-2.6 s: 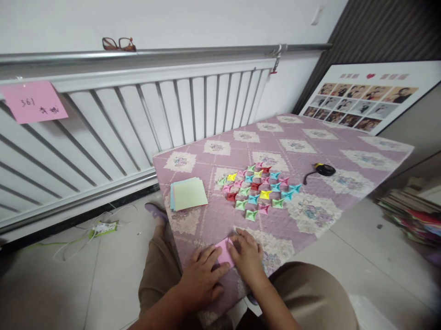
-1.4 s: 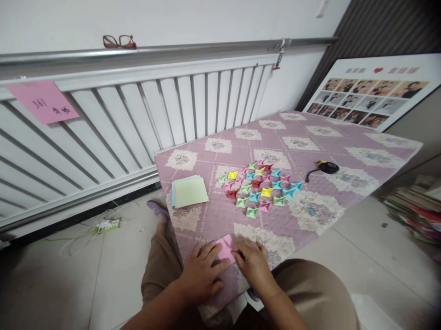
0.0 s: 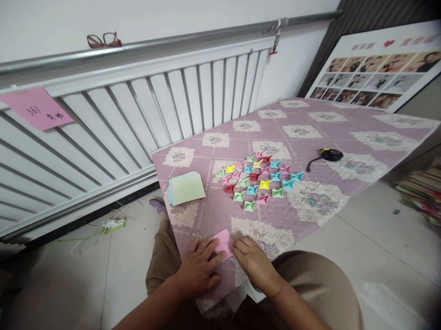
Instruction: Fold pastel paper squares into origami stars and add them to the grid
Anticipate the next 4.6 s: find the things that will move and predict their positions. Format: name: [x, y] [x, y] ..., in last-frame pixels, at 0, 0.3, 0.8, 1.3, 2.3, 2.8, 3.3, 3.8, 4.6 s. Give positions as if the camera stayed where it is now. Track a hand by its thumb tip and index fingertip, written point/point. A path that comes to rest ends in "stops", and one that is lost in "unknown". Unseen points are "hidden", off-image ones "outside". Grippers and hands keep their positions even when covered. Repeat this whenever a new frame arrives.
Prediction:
left hand: [219, 278]/[225, 254] [219, 279]/[225, 255] [219, 279]/[225, 256] [220, 280]/[226, 254] [218, 279]/[221, 250] [215, 242]/[215, 234] [215, 243]/[214, 235] [214, 243]/[216, 235] [216, 242]/[219, 239]
right hand: [233, 251]/[230, 251] [238, 254]/[231, 250] [222, 274]/[217, 251] [231, 274]/[226, 251] [228, 247]/[228, 253] [229, 246]/[232, 237] [229, 247]/[232, 237] [229, 246]/[233, 238] [229, 245]/[230, 244]

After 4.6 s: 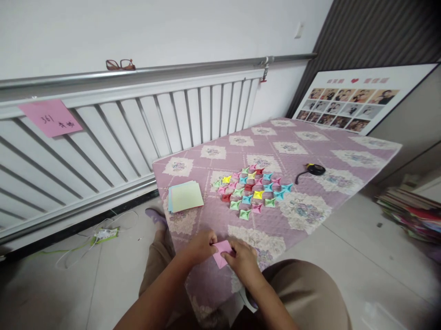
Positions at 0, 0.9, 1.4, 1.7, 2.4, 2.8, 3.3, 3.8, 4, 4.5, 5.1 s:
left hand: [213, 249]/[216, 246] [212, 263]/[210, 267] [208, 260]/[208, 264] [209, 256]/[208, 261] [210, 254]/[207, 259] [210, 255]/[206, 259] [210, 254]/[206, 256] [213, 257]/[214, 260] [215, 261]/[217, 261] [215, 260]/[218, 260] [214, 256]/[218, 257]
right hand: [225, 251]/[226, 251] [225, 263]/[221, 264] [229, 259]/[228, 262] [229, 257]/[230, 263] [227, 256]/[233, 264] [227, 255]/[233, 264] [228, 256]/[233, 264] [228, 255]/[233, 264] [229, 256]/[233, 263] [231, 259]/[227, 258] [223, 271]/[215, 260]

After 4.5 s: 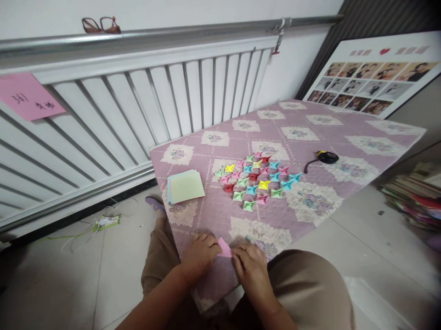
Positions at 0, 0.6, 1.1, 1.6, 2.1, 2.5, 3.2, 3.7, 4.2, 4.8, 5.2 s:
left hand: [217, 253]/[221, 252] [216, 248]/[220, 250] [203, 244]/[207, 248] [210, 248]/[207, 250] [207, 249]/[207, 249] [212, 266]/[218, 253] [218, 271]/[225, 253] [217, 270]/[224, 255] [219, 271]/[224, 254] [222, 276]/[225, 254] [219, 272]/[223, 252]
right hand: [235, 253]/[230, 251] [226, 263]/[217, 252] [222, 264]/[218, 253] [223, 263]/[218, 253] [221, 264]/[217, 253] [223, 264]/[218, 252] [242, 266]/[238, 257] [219, 238]/[223, 217] [220, 233]/[223, 217] [224, 235]/[227, 219] [229, 246]/[230, 230]

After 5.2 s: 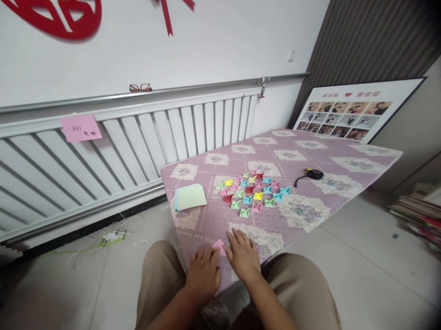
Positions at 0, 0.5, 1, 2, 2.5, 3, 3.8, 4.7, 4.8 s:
pink origami paper: [219, 247] [221, 247] [220, 249] [215, 245] [220, 256] [220, 265] [225, 274] [225, 268] [225, 268]
left hand: [218, 268]/[221, 250] [215, 269]/[217, 252] [210, 268]/[212, 252] [203, 256]/[206, 240] [215, 267]/[217, 242] [217, 262]/[218, 262] [223, 269]/[225, 265] [222, 268]/[214, 271] [223, 269]/[216, 267]
right hand: [226, 245]/[228, 233] [225, 250]/[227, 233] [238, 251]/[234, 239] [221, 245]/[218, 248] [222, 250]/[221, 257] [222, 259]/[228, 265] [224, 280]/[225, 287] [230, 263]/[239, 276] [230, 264]/[238, 275]

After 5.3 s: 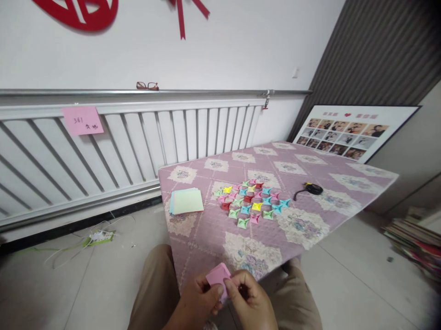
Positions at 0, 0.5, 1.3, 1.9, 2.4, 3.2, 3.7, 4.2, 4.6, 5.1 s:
pink origami paper: [219, 280] [223, 290] [225, 293] [224, 289] [213, 281] [220, 278] [217, 271] [217, 271] [215, 274] [214, 277]
left hand: [224, 285]/[226, 291] [227, 301]/[227, 307] [223, 305]/[225, 310] [220, 298]/[217, 306] [205, 270]/[199, 282] [214, 282]/[208, 294] [215, 285]/[209, 294] [210, 271]/[208, 285] [212, 272]/[210, 271] [206, 277]/[207, 276]
right hand: [227, 278]/[231, 292] [228, 277]/[229, 293] [231, 273]/[234, 290] [230, 270]/[232, 287] [220, 281]/[227, 298] [226, 268]/[226, 281] [220, 265]/[221, 275] [218, 268]/[223, 282] [215, 269]/[214, 264] [217, 277]/[214, 272]

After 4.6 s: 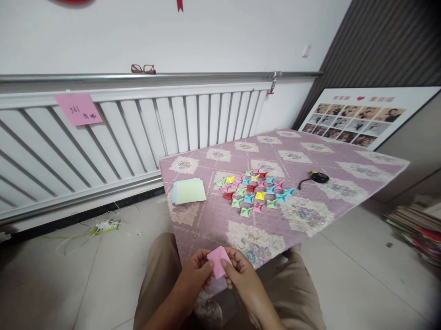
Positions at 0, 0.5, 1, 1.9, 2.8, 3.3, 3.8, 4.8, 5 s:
left hand: [217, 260]/[215, 258] [211, 264]/[212, 263] [212, 259]/[212, 258] [214, 258]/[213, 258] [212, 264]/[211, 267] [212, 265]/[211, 269] [213, 266]/[213, 267] [212, 281]/[217, 264] [210, 278]/[215, 262]
right hand: [220, 257]/[219, 252] [222, 264]/[218, 259] [226, 261]/[227, 264] [221, 259]/[222, 258] [226, 262]/[228, 271] [226, 265]/[223, 266] [228, 268]/[222, 266] [221, 283]/[215, 265] [222, 285]/[217, 268]

